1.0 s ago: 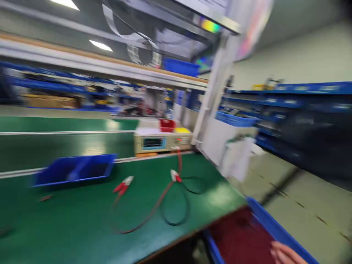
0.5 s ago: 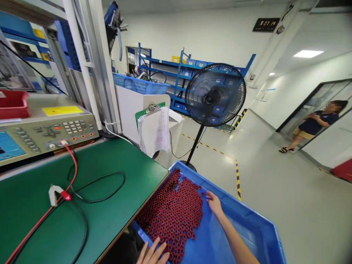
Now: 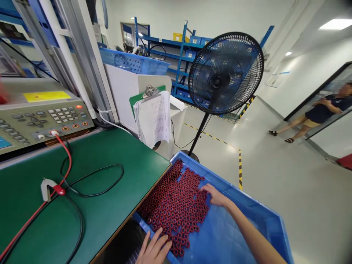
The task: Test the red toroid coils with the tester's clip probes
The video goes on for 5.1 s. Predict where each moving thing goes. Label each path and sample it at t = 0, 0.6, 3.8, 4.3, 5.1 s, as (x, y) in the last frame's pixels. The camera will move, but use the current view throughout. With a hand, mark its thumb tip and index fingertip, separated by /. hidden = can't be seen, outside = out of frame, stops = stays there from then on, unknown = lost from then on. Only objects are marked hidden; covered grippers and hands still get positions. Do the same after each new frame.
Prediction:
bunch of red toroid coils: hidden (212, 239) outside outside outside
left hand: outside/(172, 243) (194, 252)/(200, 245) outside unknown
right hand: (211, 202)/(201, 194) (239, 252)/(216, 228) unknown

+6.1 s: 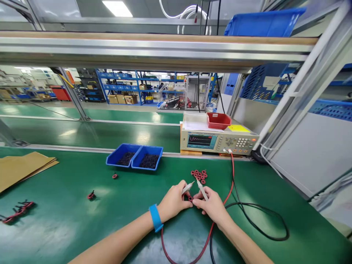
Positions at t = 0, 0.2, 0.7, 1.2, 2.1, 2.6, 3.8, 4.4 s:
clip probe with red cable: (187, 188) (187, 187) (185, 189) (186, 192) (175, 206) stops
clip probe with black cable: (202, 191) (202, 188) (210, 188) (199, 191) (214, 193) (206, 190) (200, 200) (199, 200)
left hand: (192, 205)/(188, 195) (192, 204)/(188, 194) (193, 210)/(184, 197) (189, 199)/(188, 198) (178, 212)/(179, 215) (180, 211)/(177, 213) (179, 213)/(176, 216) (180, 213)/(179, 214)
right hand: (193, 200)/(198, 196) (193, 197)/(199, 193) (199, 194)/(205, 192) (191, 202)/(194, 196) (211, 193)/(212, 195) (204, 194)/(204, 189) (198, 202)/(196, 197) (199, 202)/(195, 196)

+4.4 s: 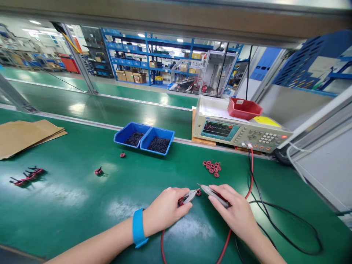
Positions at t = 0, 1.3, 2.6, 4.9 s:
clip probe with red cable: (188, 197) (188, 197) (188, 197) (172, 203)
clip probe with black cable: (213, 194) (212, 195) (221, 201) hidden
red toroid coil: (199, 193) (199, 193) (198, 193) (146, 178)
left hand: (191, 205)/(190, 205) (190, 204)/(189, 207) (190, 205)/(186, 206) (175, 212)/(169, 215)
right hand: (213, 197)/(208, 189) (212, 197)/(208, 190) (219, 203)/(215, 201) unknown

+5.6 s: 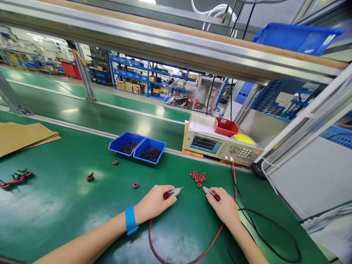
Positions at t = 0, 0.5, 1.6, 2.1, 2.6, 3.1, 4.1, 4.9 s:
clip probe with red cable: (173, 193) (176, 199) (175, 200) (176, 201) (176, 201) (176, 202) (162, 184) (162, 184)
clip probe with black cable: (211, 193) (205, 198) (202, 204) (202, 202) (201, 200) (199, 200) (221, 207) (221, 207)
red toroid coil: (200, 185) (193, 193) (186, 196) stops
left hand: (175, 198)/(172, 202) (179, 204)/(178, 207) (178, 203)/(176, 206) (177, 205)/(179, 200) (177, 205)/(178, 202) (177, 205)/(177, 203) (188, 211)/(186, 195) (185, 202)/(189, 189)
right hand: (210, 195)/(208, 194) (203, 200)/(202, 198) (201, 208)/(199, 204) (200, 205)/(199, 201) (199, 204)/(198, 200) (198, 205)/(196, 199) (189, 189)/(189, 193) (190, 195)/(187, 198)

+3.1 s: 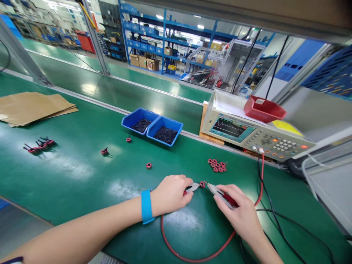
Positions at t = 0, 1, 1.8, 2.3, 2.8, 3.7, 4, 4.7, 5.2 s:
clip probe with red cable: (191, 188) (177, 168) (177, 168) (177, 168) (177, 168) (179, 166) (192, 181) stops
clip probe with black cable: (219, 193) (248, 206) (248, 206) (248, 206) (248, 206) (235, 192) (237, 194) (226, 189) (225, 193)
left hand: (192, 193)/(192, 190) (204, 200)/(203, 183) (201, 191)/(207, 178) (201, 191)/(208, 176) (201, 191)/(210, 178) (186, 175)/(179, 168) (188, 184)/(187, 183) (195, 188)/(192, 187) (195, 189)/(190, 189)
right hand: (217, 196)/(215, 189) (208, 178)/(206, 181) (208, 185)/(204, 187) (216, 179)/(213, 183) (208, 187)/(208, 186) (236, 185)/(236, 183) (233, 195)/(236, 194) (227, 193)/(224, 193) (224, 196)/(223, 199)

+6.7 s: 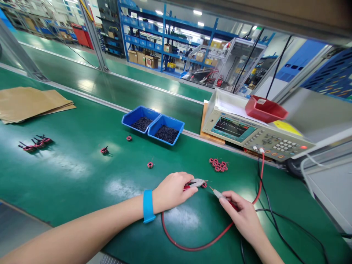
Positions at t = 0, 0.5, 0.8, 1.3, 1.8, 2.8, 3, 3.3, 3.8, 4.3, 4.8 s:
clip probe with red cable: (195, 183) (195, 183) (195, 183) (194, 184) (193, 185) (193, 184) (193, 185) (193, 185) (193, 184) (193, 184) (166, 175)
clip probe with black cable: (220, 196) (220, 195) (221, 190) (222, 189) (222, 188) (220, 184) (220, 184) (220, 183) (226, 192) (217, 193) (234, 186)
red toroid coil: (204, 185) (204, 185) (204, 185) (204, 185) (204, 185) (204, 185) (204, 185) (204, 185) (204, 185) (205, 187) (177, 174)
left hand: (198, 189)/(196, 186) (198, 189)/(196, 186) (199, 188)/(194, 189) (198, 190)/(194, 188) (196, 191)/(196, 186) (196, 190)/(195, 185) (196, 191)/(195, 186) (196, 191)/(195, 186) (195, 189)/(195, 186) (196, 190)/(193, 190) (171, 180)/(170, 179)
right hand: (220, 199)/(219, 201) (221, 198)/(219, 200) (221, 194)/(220, 196) (222, 193)/(220, 195) (219, 192)/(216, 186) (219, 188)/(214, 179) (219, 187)/(214, 179) (219, 187)/(214, 179) (223, 192)/(217, 187) (215, 195)/(210, 189) (229, 184)/(227, 188)

